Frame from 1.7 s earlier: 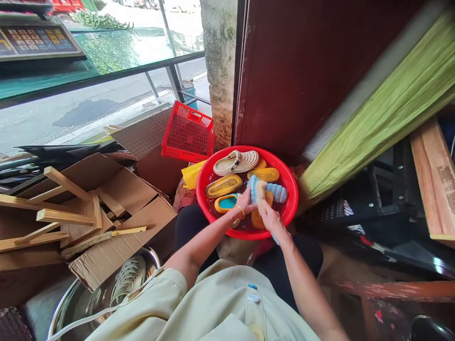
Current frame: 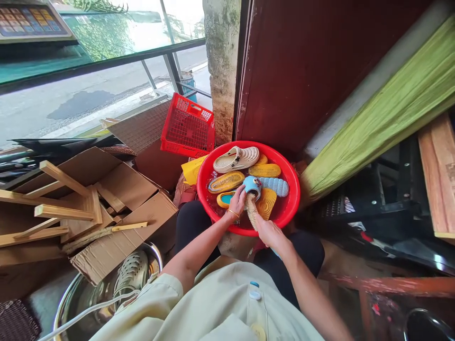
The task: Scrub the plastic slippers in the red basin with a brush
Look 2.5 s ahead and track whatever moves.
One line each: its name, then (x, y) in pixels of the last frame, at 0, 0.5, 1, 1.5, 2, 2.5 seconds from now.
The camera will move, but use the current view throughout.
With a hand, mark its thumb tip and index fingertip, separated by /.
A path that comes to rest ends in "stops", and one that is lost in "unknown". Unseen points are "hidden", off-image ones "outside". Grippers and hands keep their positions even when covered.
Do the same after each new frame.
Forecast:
scrub brush with blue handle: (252, 210) (259, 220) (256, 216) (254, 215) (278, 215) (282, 214)
light blue cartoon slipper: (252, 187) (248, 187) (250, 188) (244, 186) (246, 184) (241, 183)
left hand: (245, 193)/(245, 187) (247, 195)/(243, 187) (247, 196)/(243, 188) (238, 189)/(236, 184) (242, 190)/(238, 179) (264, 185)/(268, 180)
right hand: (256, 225)/(252, 213) (249, 206)/(246, 212) (250, 199)/(246, 202) (260, 226)/(253, 210) (275, 209)/(273, 207) (283, 210)/(278, 211)

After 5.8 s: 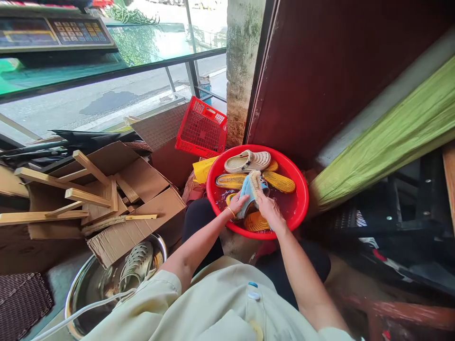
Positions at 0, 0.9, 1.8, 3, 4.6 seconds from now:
scrub brush with blue handle: (257, 189) (269, 200) (268, 196) (294, 209) (257, 188)
light blue cartoon slipper: (247, 194) (251, 201) (258, 199) (269, 207) (269, 207)
yellow dinosaur slipper: (279, 181) (279, 181) (279, 181) (287, 183) (249, 198)
left hand: (250, 195)/(250, 190) (249, 215)/(247, 188) (251, 214)/(248, 187) (279, 195)/(290, 178) (247, 179)/(252, 184)
right hand: (258, 200)/(256, 192) (269, 212)/(268, 200) (270, 210)/(269, 199) (297, 212)/(296, 210) (262, 206)/(259, 195)

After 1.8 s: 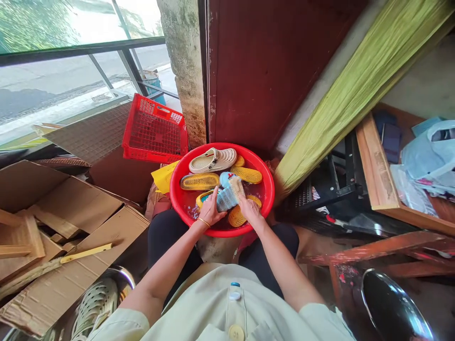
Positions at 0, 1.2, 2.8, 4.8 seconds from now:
scrub brush with blue handle: (238, 192) (263, 198) (225, 187) (246, 193)
light blue cartoon slipper: (227, 198) (238, 203) stops
yellow dinosaur slipper: (247, 175) (253, 177) (218, 199) (220, 200)
left hand: (225, 213)/(217, 187) (249, 188)/(256, 170) (214, 179)/(221, 183) (209, 182)/(219, 188)
right hand: (241, 205)/(239, 194) (265, 201)/(265, 199) (233, 203)/(229, 193) (243, 198)/(240, 190)

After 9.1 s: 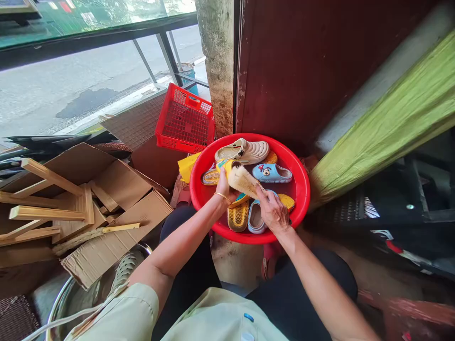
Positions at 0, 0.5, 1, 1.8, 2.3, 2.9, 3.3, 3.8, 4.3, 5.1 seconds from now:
scrub brush with blue handle: (245, 182) (250, 189) (307, 174) (316, 170) (308, 172) (304, 171) (304, 172) (305, 172) (297, 175) (284, 179)
light blue cartoon slipper: (272, 173) (272, 173) (272, 173) (272, 173) (272, 173) (272, 173) (272, 173) (272, 173) (272, 173) (259, 174)
yellow dinosaur slipper: (232, 174) (247, 181) (250, 185) (256, 180) (252, 181) stops
left hand: (225, 164)/(242, 171) (229, 167)/(247, 176) (232, 173)/(231, 176) (243, 201)/(245, 189) (249, 200)/(247, 191) (249, 200)/(247, 192) (248, 201)/(246, 194) (248, 201)/(246, 193) (265, 187)/(262, 168) (252, 185)/(259, 164)
right hand: (263, 204)/(254, 185) (269, 204)/(258, 191) (300, 192)/(308, 178) (304, 188)/(311, 176) (299, 189)/(305, 176) stops

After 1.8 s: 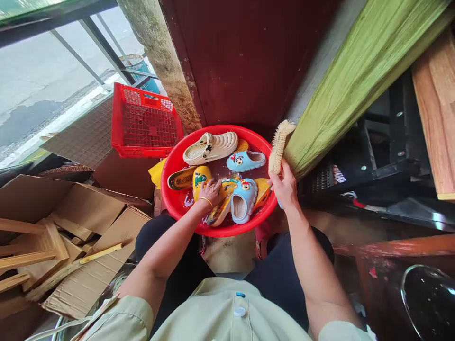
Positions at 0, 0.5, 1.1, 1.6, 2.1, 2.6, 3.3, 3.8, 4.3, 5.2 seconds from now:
scrub brush with blue handle: (279, 152) (273, 155) (269, 155) (269, 156) (270, 156) (262, 160) (250, 167) (251, 167) (252, 168) (248, 170)
light blue cartoon slipper: (246, 161) (246, 161) (246, 161) (246, 161) (246, 161) (246, 161) (224, 168) (228, 175) (232, 177) (232, 177)
yellow dinosaur slipper: (202, 181) (192, 185) stops
left hand: (222, 195)/(223, 183) (227, 194)/(224, 185) (227, 194)/(224, 185) (226, 194)/(224, 187) (226, 194)/(223, 187) (241, 177)/(234, 158) (221, 180)/(221, 157) (233, 187)/(217, 151) (240, 199)/(226, 157) (239, 193)/(225, 156)
right hand: (271, 172)/(277, 158) (266, 173)/(272, 159) stops

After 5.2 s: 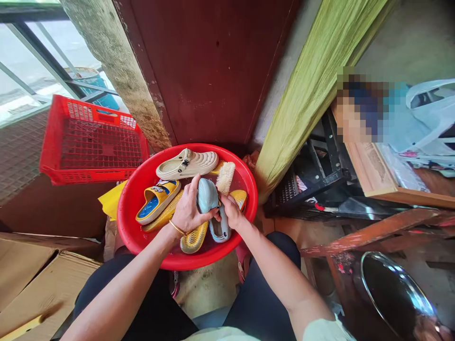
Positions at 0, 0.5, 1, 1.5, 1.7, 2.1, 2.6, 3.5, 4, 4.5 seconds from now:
scrub brush with blue handle: (224, 186) (225, 184) (225, 183) (223, 182) (225, 183) (224, 181) (223, 181) (196, 200) (210, 204) (219, 187)
light blue cartoon slipper: (208, 195) (206, 192) (205, 194) (204, 193) (205, 193) (204, 194) (200, 191) (177, 184) (194, 194) (171, 181)
left hand: (217, 211)/(199, 173) (215, 213)/(196, 174) (214, 209)/(203, 176) (213, 210)/(201, 176) (213, 210)/(203, 177) (213, 210)/(196, 174) (210, 206)/(196, 171) (166, 172)/(185, 172) (195, 185)/(197, 178) (176, 177)/(167, 168)

